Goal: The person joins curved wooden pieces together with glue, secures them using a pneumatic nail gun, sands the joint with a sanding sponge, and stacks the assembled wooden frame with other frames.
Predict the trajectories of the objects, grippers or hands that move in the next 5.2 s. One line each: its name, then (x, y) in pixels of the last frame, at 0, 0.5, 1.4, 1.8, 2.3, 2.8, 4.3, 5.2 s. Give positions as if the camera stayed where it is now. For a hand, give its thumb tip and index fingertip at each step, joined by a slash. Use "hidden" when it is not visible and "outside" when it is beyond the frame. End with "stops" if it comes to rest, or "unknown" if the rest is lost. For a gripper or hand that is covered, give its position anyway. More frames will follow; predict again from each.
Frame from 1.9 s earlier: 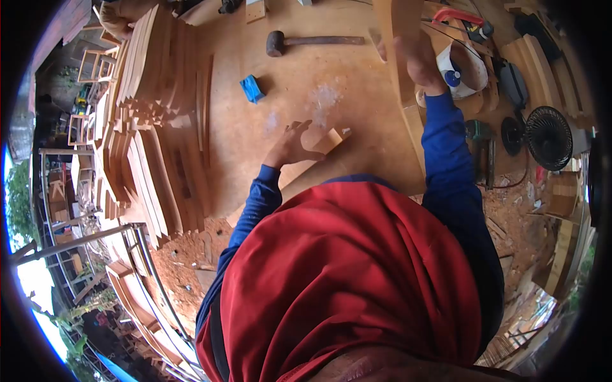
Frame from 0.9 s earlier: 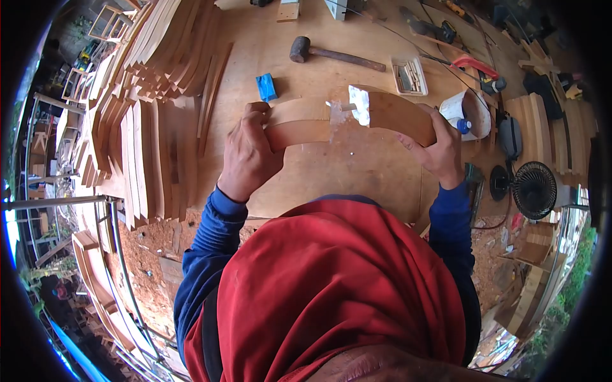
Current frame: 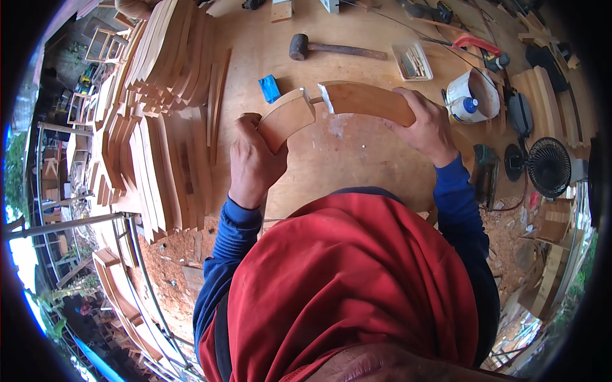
large L-shaped curved wooden piece: (397, 107) (387, 108) (386, 108) (385, 108) (385, 108) (415, 100) (445, 96) (446, 92)
short curved wooden piece: (273, 132) (273, 130) (277, 128) (276, 128) (275, 129) (286, 151) (327, 133) (327, 133)
glue-coated wooden dowel: (317, 99) (312, 103) (315, 102) (314, 102) (313, 102) (362, 89) (486, 56) (482, 43)
left hand: (283, 137)/(256, 119) (280, 138)/(259, 122) (279, 141)/(264, 125) (281, 138)/(264, 122) (282, 141)/(260, 121) (302, 148)/(298, 117) (438, 113)/(434, 79) (436, 113)/(436, 83)
right hand: (388, 118)/(396, 90) (383, 119)/(389, 91) (381, 120)/(387, 91) (379, 121)/(384, 93) (379, 119)/(385, 93) (396, 121)/(399, 89) (495, 64)/(493, 42) (495, 45)/(490, 35)

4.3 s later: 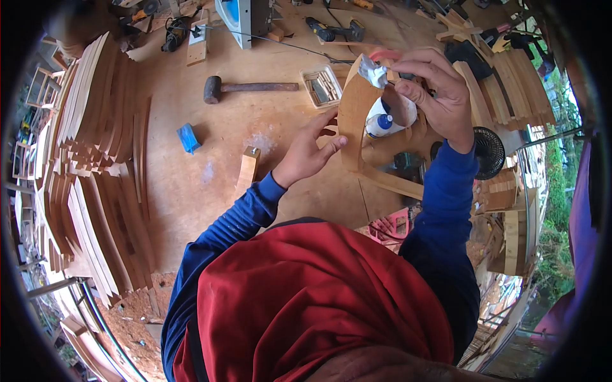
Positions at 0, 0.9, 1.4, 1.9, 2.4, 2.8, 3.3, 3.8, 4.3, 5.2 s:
glue-coated wooden dowel: (386, 81) (382, 69) (379, 66) (380, 66) (365, 128) (254, 141) (253, 147) stops
left hand: (346, 142)/(340, 108) (345, 142)/(341, 111) (346, 143)/(342, 109) (347, 143)/(343, 109) (262, 177)/(229, 153) (256, 178)/(240, 161) (255, 178)/(241, 162) (255, 177)/(241, 162) (256, 178)/(241, 163) (260, 180)/(242, 163)
right hand: (396, 87)/(395, 65) (396, 67)/(390, 58) (389, 68)/(393, 59) (395, 65)/(396, 55) (379, 123)/(381, 109) (261, 136)/(263, 132) (256, 142)/(260, 138) (258, 149)/(252, 144) (254, 149)/(256, 150) (325, 216)/(321, 208)

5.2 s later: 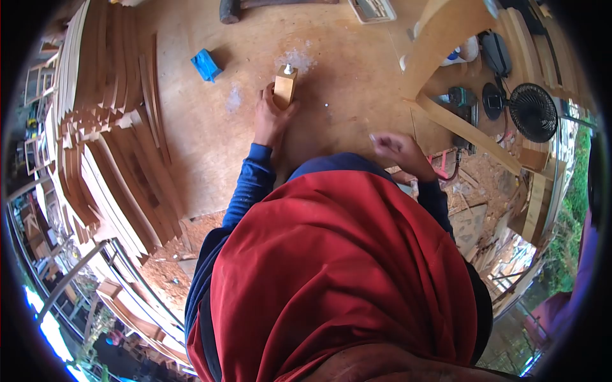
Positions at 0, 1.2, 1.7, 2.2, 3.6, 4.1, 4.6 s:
large L-shaped curved wooden piece: (428, 53) (428, 53) (428, 53) (428, 53) (317, 54) (312, 67) (314, 66)
short curved wooden piece: (282, 100) (215, 179) (218, 162) (224, 149) (217, 112) (223, 108) (218, 139)
glue-coated wooden dowel: (288, 69) (181, 175) (187, 145) (191, 121) (234, 90) (243, 88) (251, 82)
blue sanding sponge: (206, 65) (202, 66) (186, 105) (254, 69) (274, 32) stops
left hand: (297, 104)/(274, 86) (232, 189)/(217, 143) (229, 168)/(218, 134) (228, 145)/(213, 121) (234, 112)/(209, 106) (238, 110)/(220, 99) (239, 106)/(227, 90)
right hand: (377, 150)/(372, 139) (207, 79)/(190, 53) (209, 116)/(164, 92) (269, 91)/(248, 57) (308, 75)/(302, 38) (306, 80)/(298, 55) (308, 81)/(299, 57)

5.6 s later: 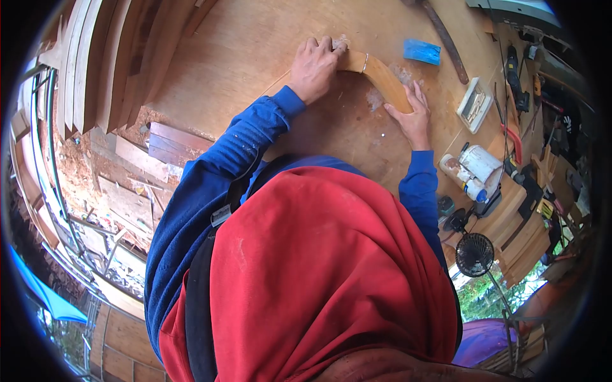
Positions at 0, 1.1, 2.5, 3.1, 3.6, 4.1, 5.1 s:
large L-shaped curved wooden piece: (399, 97) (382, 95) (371, 99) (372, 99) (381, 107) stops
short curved wooden piece: (292, 76) (317, 68) (314, 71) (313, 71) (284, 85) stops
left hand: (329, 69)/(343, 46) (354, 61)/(370, 47) (339, 69)/(365, 51) (344, 68)/(366, 52) (369, 82)/(392, 37) outside outside
right hand: (387, 106)/(401, 84) (380, 90)/(381, 60) (377, 91)/(377, 62) (379, 93)/(378, 62) (392, 102)/(421, 67) outside/(443, 381) (444, 377)/(437, 373)

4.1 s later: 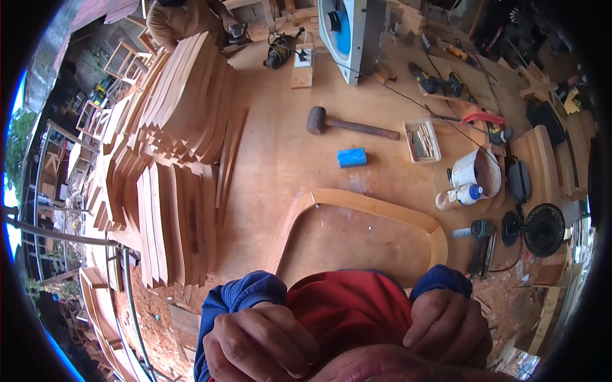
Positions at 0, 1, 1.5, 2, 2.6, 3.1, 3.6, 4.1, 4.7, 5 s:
large L-shaped curved wooden piece: (387, 210) (387, 210) (387, 210) (384, 209) (389, 214) (395, 215) (398, 218) (388, 213) stops
short curved wooden piece: (283, 234) (283, 234) (283, 234) (293, 223) stops
left hand: outside outside (300, 243)/(291, 220) (308, 212)/(315, 187) (308, 208)/(313, 190) (309, 208)/(317, 188) (309, 209)/(320, 187) (310, 209)/(319, 187) (316, 206)/(321, 189) (310, 209)/(318, 187)
right hand: outside/(440, 377) (507, 374)/(501, 376) (386, 251)/(390, 233) (334, 208)/(328, 186) (335, 204)/(324, 185) (334, 204)/(324, 186) (334, 203)/(325, 186) (370, 208)/(374, 179) (389, 193)/(386, 174) (351, 163)/(340, 143)

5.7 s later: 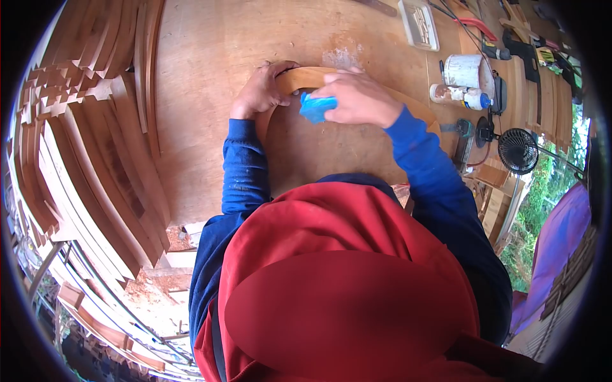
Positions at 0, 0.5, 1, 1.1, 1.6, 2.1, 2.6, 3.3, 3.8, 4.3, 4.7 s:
large L-shaped curved wooden piece: (387, 94) (393, 98) (379, 93) (374, 93) (362, 87) (384, 93) (328, 76) (296, 81) stops
blue sanding sponge: (318, 106) (337, 6) (337, 6) (337, 6) (337, 6) hidden hidden hidden hidden hidden hidden
teal pneumatic nail gun: (464, 140) (464, 140) (476, 135) (483, 151) (438, 256) (426, 257) (387, 72) (343, 74) (342, 74) (346, 73) (336, 75)
right hand: (331, 115)/(314, 97) (433, 120)/(449, 110) (467, 137)/(472, 137) (481, 153)/(479, 156) (434, 259)/(435, 262) (408, 274)/(408, 273) (390, 100)/(390, 98) (346, 89)/(340, 86) (347, 91)/(338, 84) (351, 89)/(355, 94) (343, 89)/(346, 94)

